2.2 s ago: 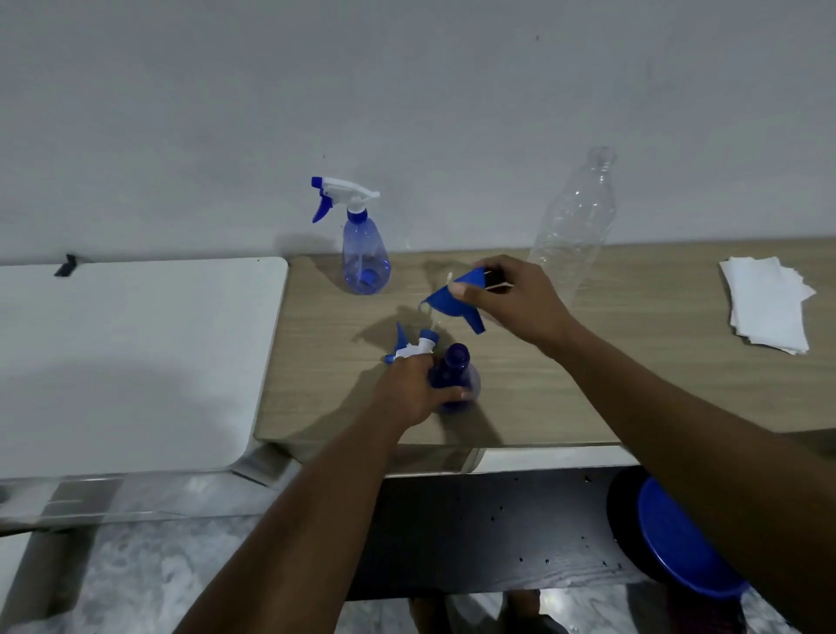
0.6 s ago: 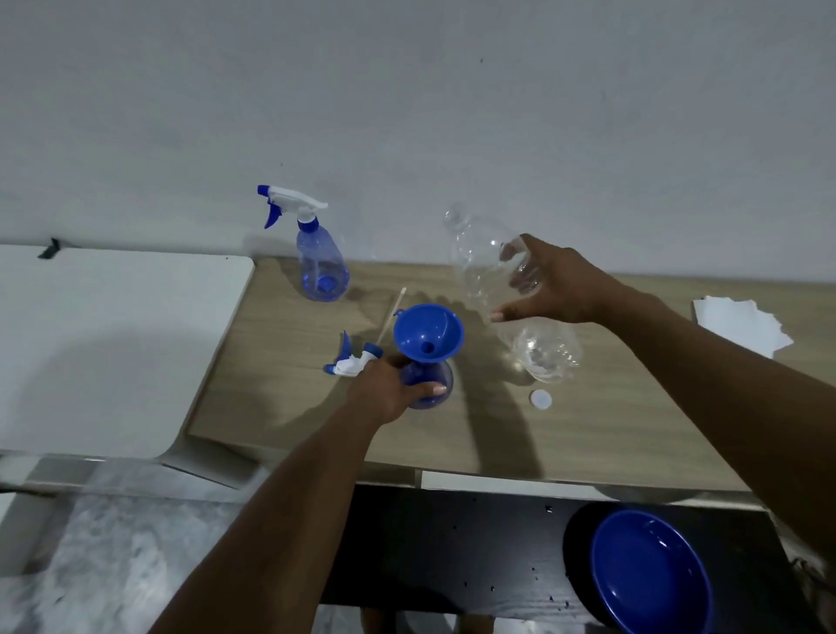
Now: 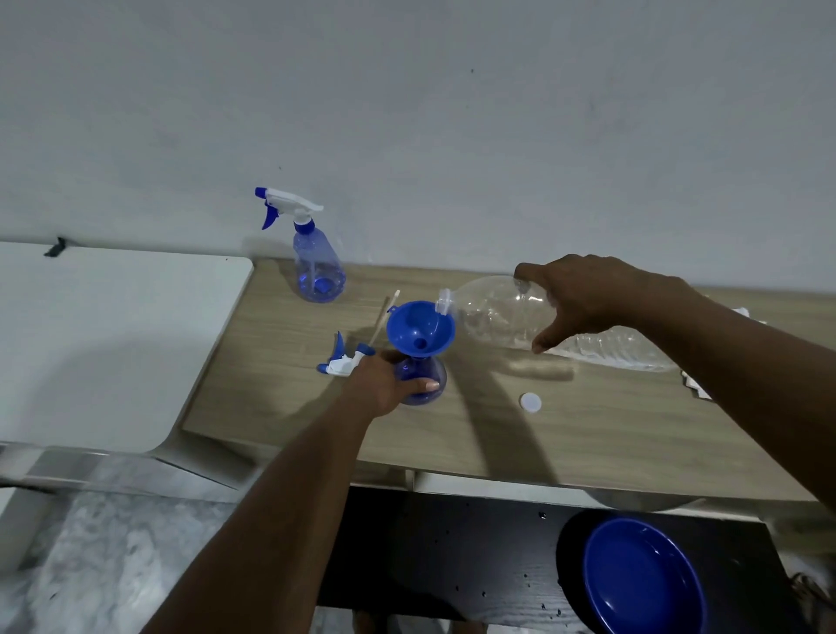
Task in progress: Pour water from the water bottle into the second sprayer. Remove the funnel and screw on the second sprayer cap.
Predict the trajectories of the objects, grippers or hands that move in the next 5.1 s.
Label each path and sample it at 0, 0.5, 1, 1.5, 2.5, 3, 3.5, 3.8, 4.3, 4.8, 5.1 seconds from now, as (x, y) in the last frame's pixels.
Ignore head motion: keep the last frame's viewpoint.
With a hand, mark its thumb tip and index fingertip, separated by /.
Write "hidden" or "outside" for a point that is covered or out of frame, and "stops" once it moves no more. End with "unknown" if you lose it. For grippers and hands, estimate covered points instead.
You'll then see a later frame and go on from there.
blue plastic funnel: (421, 329) (421, 329) (421, 329) (421, 329) (421, 329) (421, 329) (421, 329) (421, 329) (401, 317) (405, 325) (427, 348)
round dark blue spray bottle: (421, 378) (420, 378) (421, 378) (421, 378) (421, 377) (420, 378) (419, 378) (419, 381) (416, 386) (409, 387) (397, 388)
large clear plastic water bottle: (555, 323) (560, 320) (567, 315) (575, 307) (559, 319) (504, 283) (473, 241) stops
left hand: (439, 386)/(418, 361) (440, 385)/(418, 360) (439, 387)/(418, 360) (441, 388)/(417, 360) (436, 387)/(417, 361) (437, 388)/(419, 362) (441, 384)/(418, 362) (400, 369)/(407, 358) (389, 363)/(409, 365) (420, 397)/(408, 365) (411, 399)/(406, 376)
right hand: (528, 351)/(522, 289) (531, 348)/(524, 287) (534, 342)/(524, 280) (538, 337)/(525, 273) (529, 352)/(526, 283) (478, 309)/(517, 260) (465, 258)/(525, 229) (389, 366)/(416, 290) (384, 351)/(401, 278) (392, 349)/(414, 291) (431, 334)/(435, 328)

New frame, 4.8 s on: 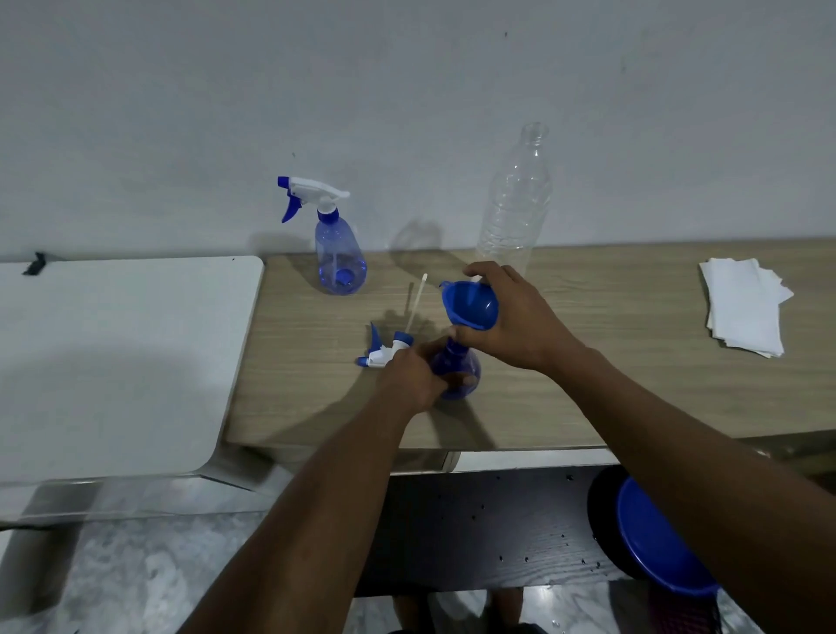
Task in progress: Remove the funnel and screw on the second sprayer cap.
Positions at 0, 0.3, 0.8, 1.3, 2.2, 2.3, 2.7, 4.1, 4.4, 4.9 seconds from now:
blue plastic funnel: (469, 306) (492, 327) (462, 340) (456, 351) stops
round dark blue spray bottle: (456, 370) (448, 372) (425, 383) (401, 390) (377, 379) (382, 371) (391, 365) (395, 372) stops
white and light blue trigger spray head: (383, 352) (383, 352) (383, 352) (382, 348) (380, 241) (384, 211) (378, 242) (381, 313) stops
left hand: (472, 379)/(448, 349) (466, 381)/(454, 360) (444, 393)/(426, 368) (420, 401)/(405, 364) (394, 385)/(377, 350) (399, 380)/(383, 347) (410, 379)/(393, 341) (403, 375)/(390, 350) (406, 376)/(391, 351) (398, 378)/(392, 358)
right hand: (454, 333)/(466, 272) (486, 313)/(485, 307) (449, 352)/(483, 343) (402, 336)/(390, 318) (401, 248)/(382, 223) (411, 216)/(391, 194) (404, 248)/(382, 227) (379, 342)/(377, 303) (379, 344)/(380, 303) (375, 350)/(378, 305)

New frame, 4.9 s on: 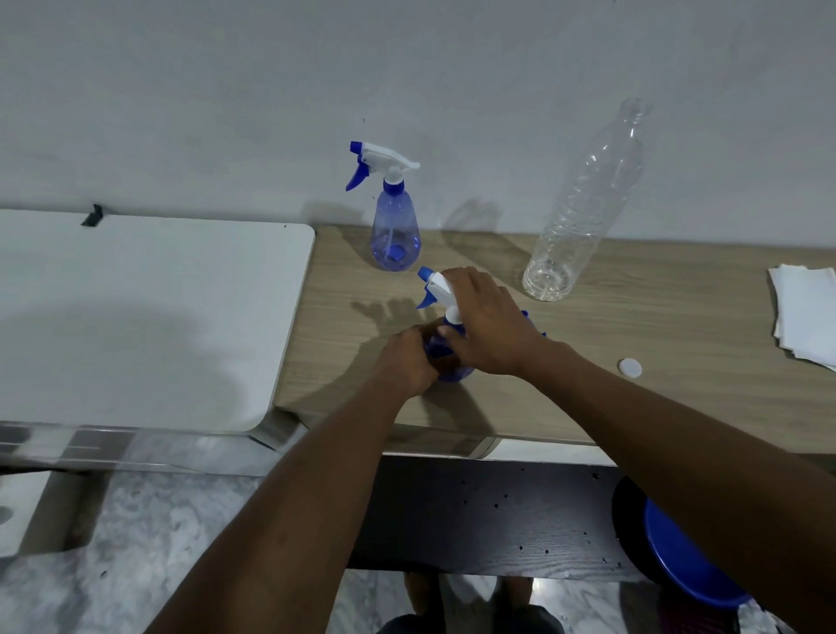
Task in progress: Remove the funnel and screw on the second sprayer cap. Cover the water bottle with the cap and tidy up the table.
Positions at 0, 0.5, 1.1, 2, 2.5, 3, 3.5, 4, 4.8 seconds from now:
round dark blue spray bottle: (451, 356) (496, 390) (606, 425) (579, 411) (478, 295) (460, 259) (457, 254) (462, 256) (466, 250)
white and light blue trigger spray head: (441, 292) (485, 298) (547, 328) (522, 321) (482, 213) (480, 194) (469, 198) stops
left hand: (452, 359)/(446, 338) (508, 388)/(492, 376) (374, 320)/(364, 310) (375, 329)/(378, 313) (486, 333)/(462, 278) (474, 275)/(448, 257) (453, 264)/(442, 255) (456, 274)/(450, 262) (498, 286)/(488, 276)
right hand: (438, 327)/(444, 282) (460, 310)/(459, 295) (515, 326)/(518, 352) (493, 325)/(496, 339) (458, 217)/(465, 216) (441, 205)/(470, 203) (445, 210)/(464, 217) (449, 220)/(471, 212) (552, 270)/(550, 271)

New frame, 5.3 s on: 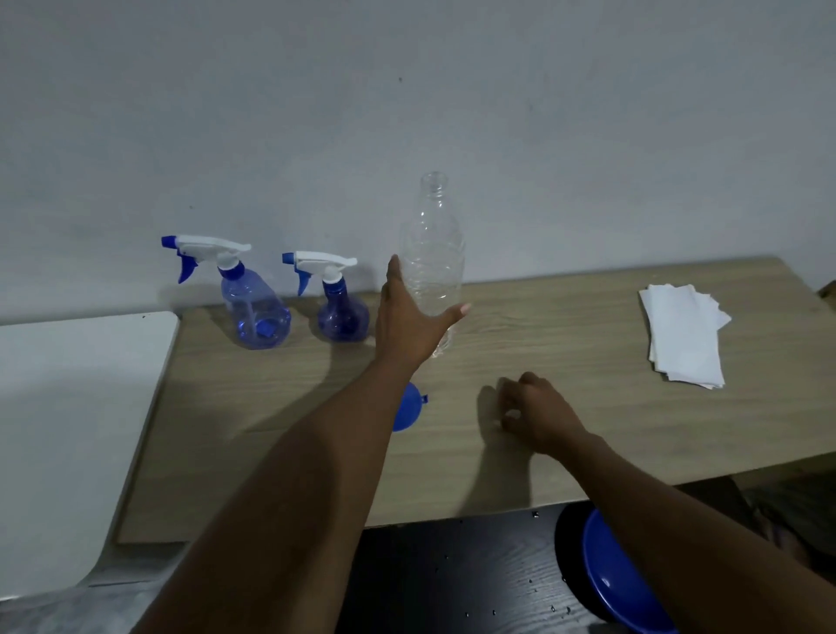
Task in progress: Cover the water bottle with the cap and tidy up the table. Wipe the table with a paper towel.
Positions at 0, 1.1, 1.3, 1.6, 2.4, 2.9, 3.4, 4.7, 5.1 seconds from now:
blue plastic funnel: (405, 405) (405, 405) (405, 405) (405, 405) (405, 405) (409, 395) (425, 313) (413, 302) (413, 302)
large clear plastic water bottle: (432, 264) (468, 266) (466, 267) (468, 267) (483, 268) (482, 266) (491, 215) (498, 222) (498, 222)
small white bottle cap: hidden (485, 171) (485, 174) (487, 173) (499, 182) (498, 176) (511, 118) (522, 131) (522, 131)
left hand: (469, 304)/(397, 257) (500, 297)/(445, 263) (500, 297)/(443, 264) (502, 298)/(447, 267) (519, 320)/(455, 271) (430, 378)/(411, 367) (434, 300)/(420, 297) (474, 311)/(466, 297) (611, 349)/(604, 330)
right hand: (505, 418)/(506, 405) (464, 172)/(473, 170) (472, 171)/(470, 165) (465, 180)/(489, 165) (465, 187)/(492, 170) (477, 193)/(484, 184) (496, 122)/(501, 131) (560, 269)/(566, 270) (758, 352)/(758, 361)

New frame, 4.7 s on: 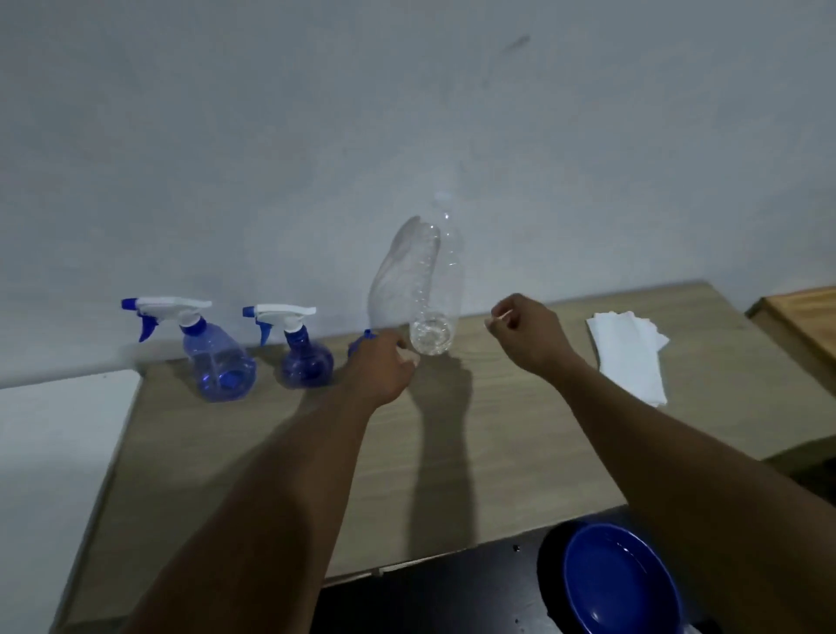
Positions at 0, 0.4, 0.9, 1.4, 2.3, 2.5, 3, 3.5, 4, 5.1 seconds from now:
white paper towel sheet: (628, 356) (628, 356) (628, 356) (640, 356) (675, 333) (701, 315) (660, 305) (634, 353) (541, 387) (297, 453)
left hand: (416, 361)/(410, 347) (546, 389)/(540, 371) (626, 361)/(595, 357) (612, 347)/(607, 355) (666, 274)/(662, 287) (702, 260)/(697, 274) (659, 243)/(650, 262) (630, 272)/(619, 295) (568, 295)/(518, 327) (254, 463)/(250, 440)
right hand: (489, 318)/(496, 319) (675, 385)/(677, 392) (701, 372)/(695, 373) (672, 348)/(665, 352) (691, 301)/(680, 271) (698, 290)/(685, 252) (678, 300)/(677, 282) (640, 353)/(636, 341) (560, 349)/(544, 352) (324, 407)/(327, 410)

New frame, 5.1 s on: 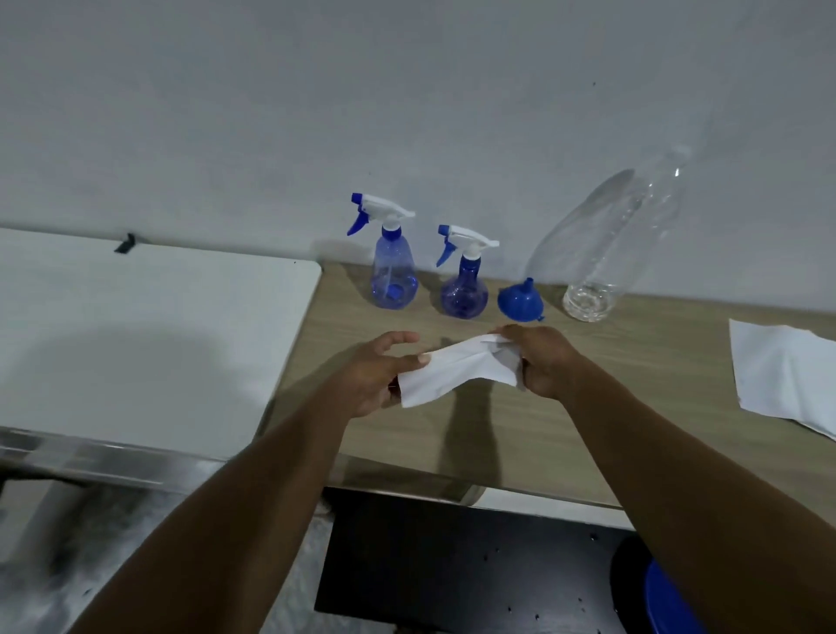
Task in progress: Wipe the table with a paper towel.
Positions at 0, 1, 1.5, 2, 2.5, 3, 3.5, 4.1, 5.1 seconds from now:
white paper towel sheet: (460, 366) (402, 328) (405, 328) (409, 331) (462, 331) (595, 367) (593, 404) (350, 355) (620, 433)
left hand: (427, 361)/(421, 343) (341, 366)/(352, 353) (347, 363)/(356, 341) (328, 357)/(330, 332) (382, 350)/(379, 332) (488, 370)/(479, 352) (444, 365)/(443, 364) (265, 356)/(276, 364) (530, 425)/(526, 432)
right hand: (493, 333)/(488, 338) (443, 357)/(447, 344) (394, 346)/(394, 327) (372, 356)/(369, 331) (430, 362)/(427, 330) (563, 384)/(567, 352) (532, 386)/(580, 385) (291, 365)/(339, 341) (586, 473)/(595, 423)

